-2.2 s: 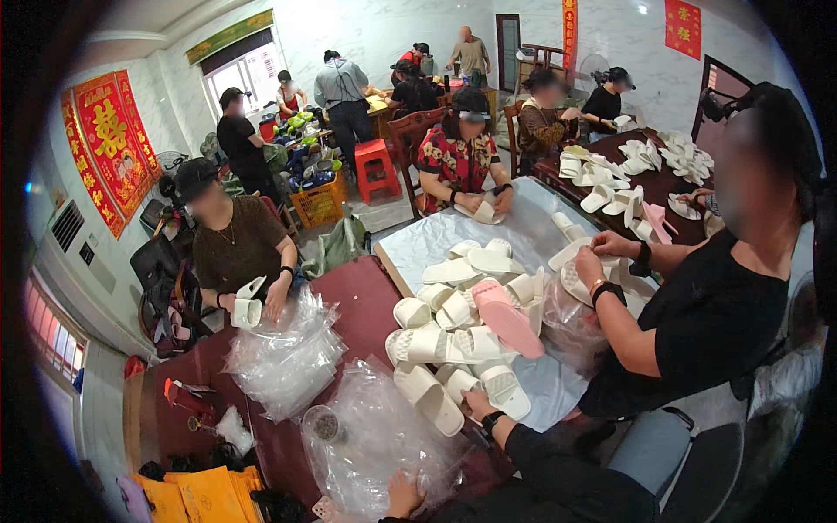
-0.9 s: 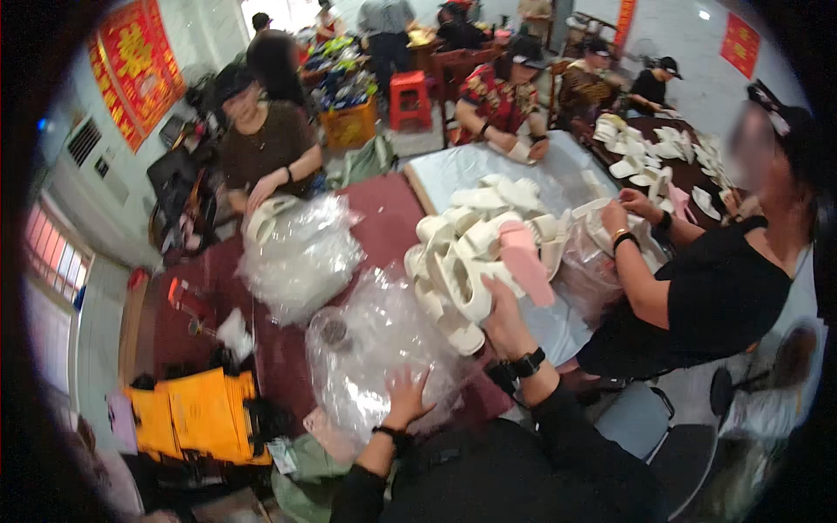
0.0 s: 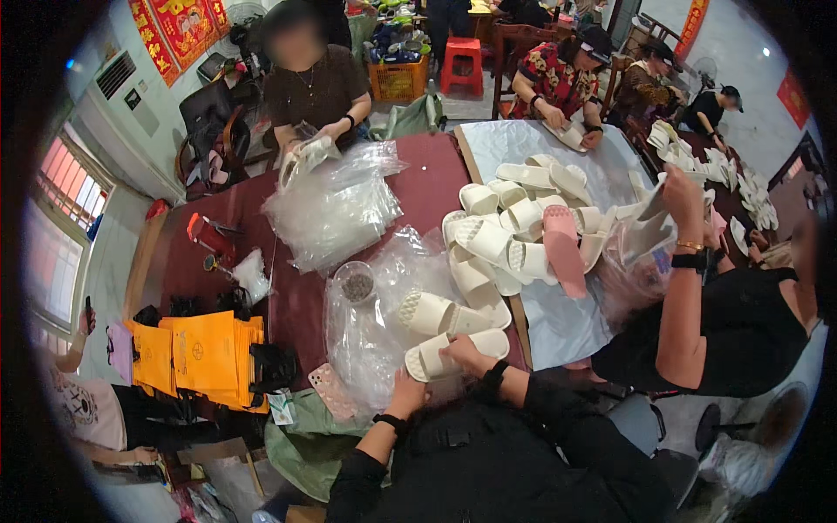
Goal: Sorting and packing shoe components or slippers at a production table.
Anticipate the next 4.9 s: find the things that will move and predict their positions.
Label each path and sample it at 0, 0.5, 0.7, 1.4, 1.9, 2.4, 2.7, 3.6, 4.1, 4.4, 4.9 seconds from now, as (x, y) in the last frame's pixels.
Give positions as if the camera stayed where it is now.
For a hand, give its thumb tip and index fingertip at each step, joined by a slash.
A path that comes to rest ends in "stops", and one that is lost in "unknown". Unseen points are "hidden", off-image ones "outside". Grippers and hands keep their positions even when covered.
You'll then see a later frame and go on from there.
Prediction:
pair of white slippers: (447, 336) (437, 337) (438, 337) (442, 335) (442, 324) (444, 372) (441, 373) (454, 360) (447, 355) stops
clear plastic bag: (379, 329) (379, 329) (379, 329) (379, 329) (379, 329) (402, 318) (410, 320) (407, 329) (401, 323) (393, 329) (392, 332)
left hand: (428, 394)/(427, 365) (423, 394)/(423, 367) (426, 390)/(425, 367) (403, 380)/(403, 359) (406, 377)/(404, 362) (406, 363)/(406, 353) (420, 353)/(417, 341) (384, 328)/(384, 327) (410, 339)/(396, 321) (415, 348)/(405, 329) (397, 336)/(396, 330)
right hand: (436, 352)/(439, 346) (422, 337)/(421, 335) (438, 328)/(435, 328) (446, 344)/(446, 344) (452, 334)/(451, 329) (456, 370)/(452, 368) (451, 372)/(447, 369) (473, 361)/(472, 359) (460, 360)/(457, 353) (458, 366)/(455, 359) (451, 367)/(452, 360)

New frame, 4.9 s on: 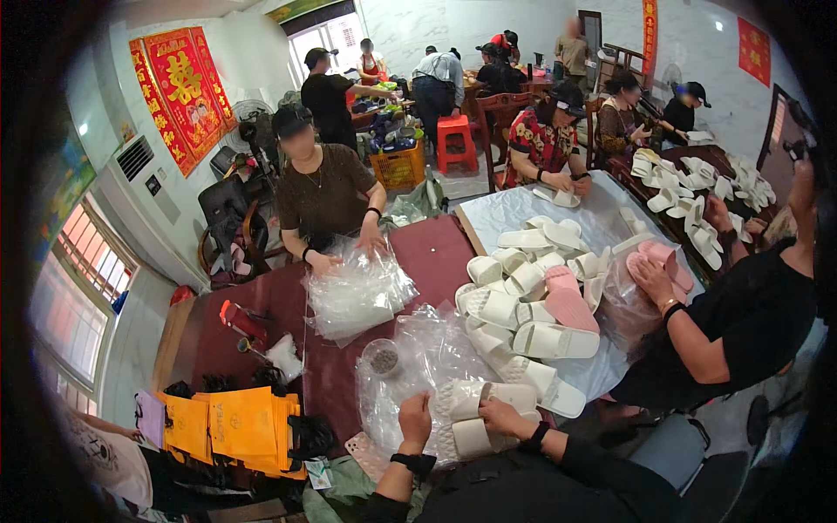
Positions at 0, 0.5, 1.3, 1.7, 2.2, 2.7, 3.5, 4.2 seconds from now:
pair of white slippers: (473, 417) (477, 397) (482, 393) (473, 387) (473, 378) (485, 375) (483, 362) (481, 376)
clear plastic bag: (418, 386) (425, 385) (434, 383) (446, 378) (460, 370) (471, 362) (478, 356) (467, 376)
left hand: (427, 397)/(425, 392) (435, 408)/(435, 397) (457, 402)/(454, 383) (469, 411)/(476, 391) (491, 418)/(510, 400) (480, 397)/(485, 375) (475, 415)/(477, 392) (455, 423)/(462, 411)
right hand: (480, 421)/(480, 415) (485, 400)/(488, 396) (467, 408)/(471, 405) (470, 402)/(474, 401) (472, 401)/(472, 395) (469, 407)/(470, 399) (488, 383)/(491, 375) (482, 388)/(487, 384)

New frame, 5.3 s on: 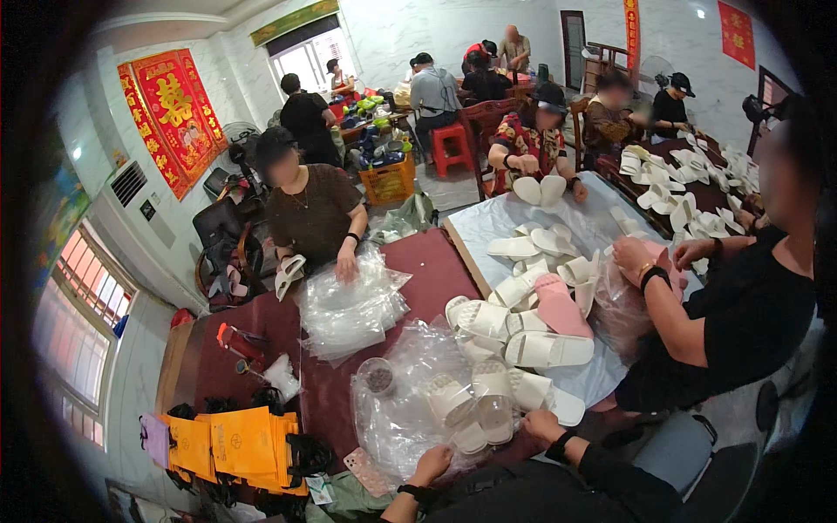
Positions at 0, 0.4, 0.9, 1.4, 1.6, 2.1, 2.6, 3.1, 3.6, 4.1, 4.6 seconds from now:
pair of white slippers: (473, 404) (470, 405) (464, 411) (477, 431) (468, 429) (456, 426) (440, 456) (405, 478) (364, 510) outside hidden
clear plastic bag: (462, 400) (462, 403) (451, 413) (461, 426) (458, 427) (451, 435) (440, 459) (407, 481) (363, 512) outside hidden
green woven sack: (343, 502) (343, 502) (343, 502) (343, 502) (343, 502) (343, 502) (343, 502) (343, 502) outside outside (364, 522)
left hand: (451, 452)/(446, 452) (448, 446)/(445, 446) (400, 413)/(410, 423) (385, 433)/(397, 451) (390, 431)/(408, 442) (396, 437)/(418, 439) (434, 475)/(449, 478) outside outside outside outside
right hand: (518, 421)/(527, 421) (512, 414)/(520, 418) (515, 361)/(520, 376) (541, 367)/(552, 380) (540, 360)/(546, 373) (524, 380)/(525, 349) (472, 465)/(453, 416) (445, 463)/(442, 450) (387, 495)/(383, 485) (375, 522)/(356, 509) (487, 442)/(520, 415)

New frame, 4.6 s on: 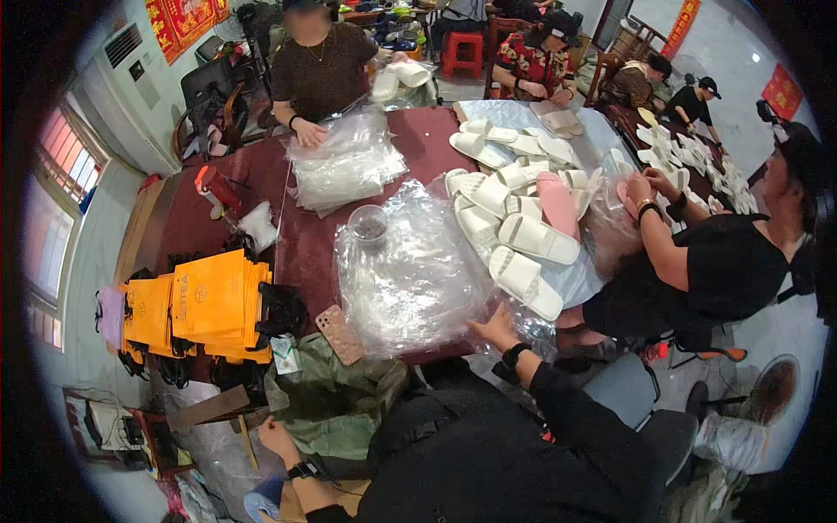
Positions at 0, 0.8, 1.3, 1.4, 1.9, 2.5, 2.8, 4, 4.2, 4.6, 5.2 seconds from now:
clear plastic bag: (418, 281) (415, 256) (417, 259) stops
green woven sack: (330, 399) (338, 358) stops
left hand: (273, 427)/(271, 421) (449, 294)/(431, 273) (416, 275)/(416, 268) (421, 270)/(422, 262) (406, 266)/(407, 256) (377, 269)/(378, 271) (393, 260)/(376, 244) (412, 309)/(425, 287) stops
right hand: (466, 320)/(500, 299) (458, 238)/(457, 231) (450, 305)/(448, 272) (453, 301)/(452, 276) (425, 294)/(438, 259) (456, 272)/(461, 272) (462, 263)/(471, 266) (762, 331)/(786, 308) (732, 344)/(735, 326) (768, 293)/(771, 272) (738, 319)/(741, 342)

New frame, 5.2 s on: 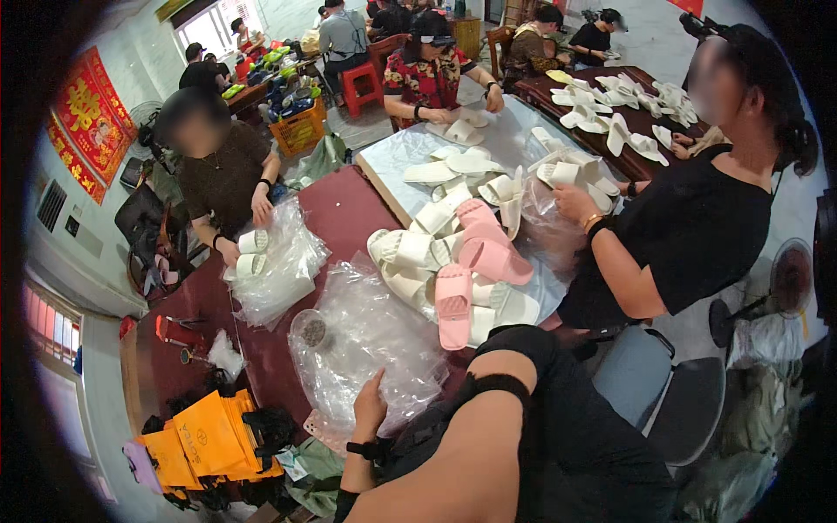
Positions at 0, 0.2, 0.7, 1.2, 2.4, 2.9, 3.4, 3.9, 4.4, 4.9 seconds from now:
pair of pink slippers: (473, 282) (473, 282) (473, 282) (473, 282) (473, 282) (473, 282) (476, 277) (480, 276) (490, 274) (481, 273)
left hand: (378, 392)/(382, 369) (379, 394)/(383, 370) (383, 394)/(386, 371) (381, 392)/(384, 370) (372, 356)/(363, 348) (373, 371)/(360, 353) (375, 369)/(369, 357) (382, 372)/(370, 370) (376, 382)/(369, 368) (384, 380)/(374, 367)

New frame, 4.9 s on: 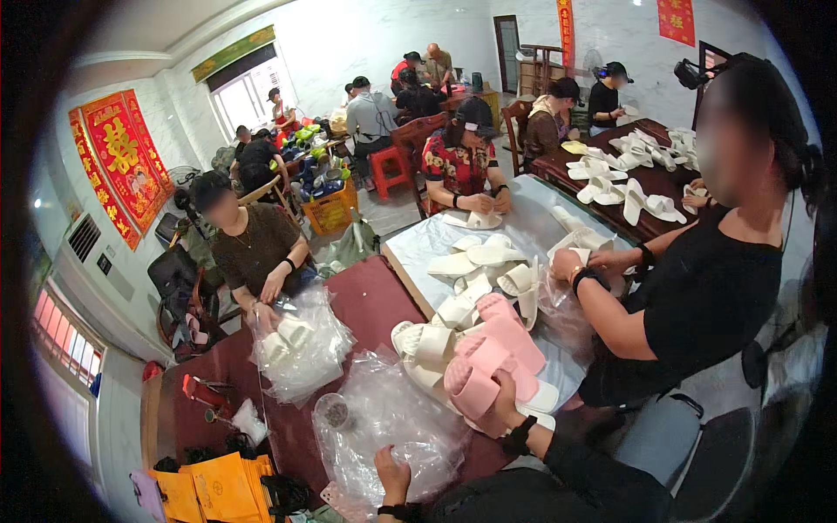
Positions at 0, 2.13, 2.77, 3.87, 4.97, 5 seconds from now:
pair of pink slippers: (485, 377) (434, 423) (422, 405) (408, 427) (425, 418) (426, 416)
clear plastic bag: (394, 429) (412, 414) (414, 384) (402, 417) (414, 417) (415, 415)
left hand: (402, 460)/(393, 447) (403, 442)/(392, 420) (457, 462)/(458, 437) (397, 442)/(403, 438) (407, 440)/(414, 434) (408, 438)/(414, 431)
right hand: (493, 375)/(478, 372) (424, 436)/(444, 416) (422, 431)/(431, 416) (410, 434)/(405, 412) (477, 441)/(479, 400) (477, 447)/(476, 406)

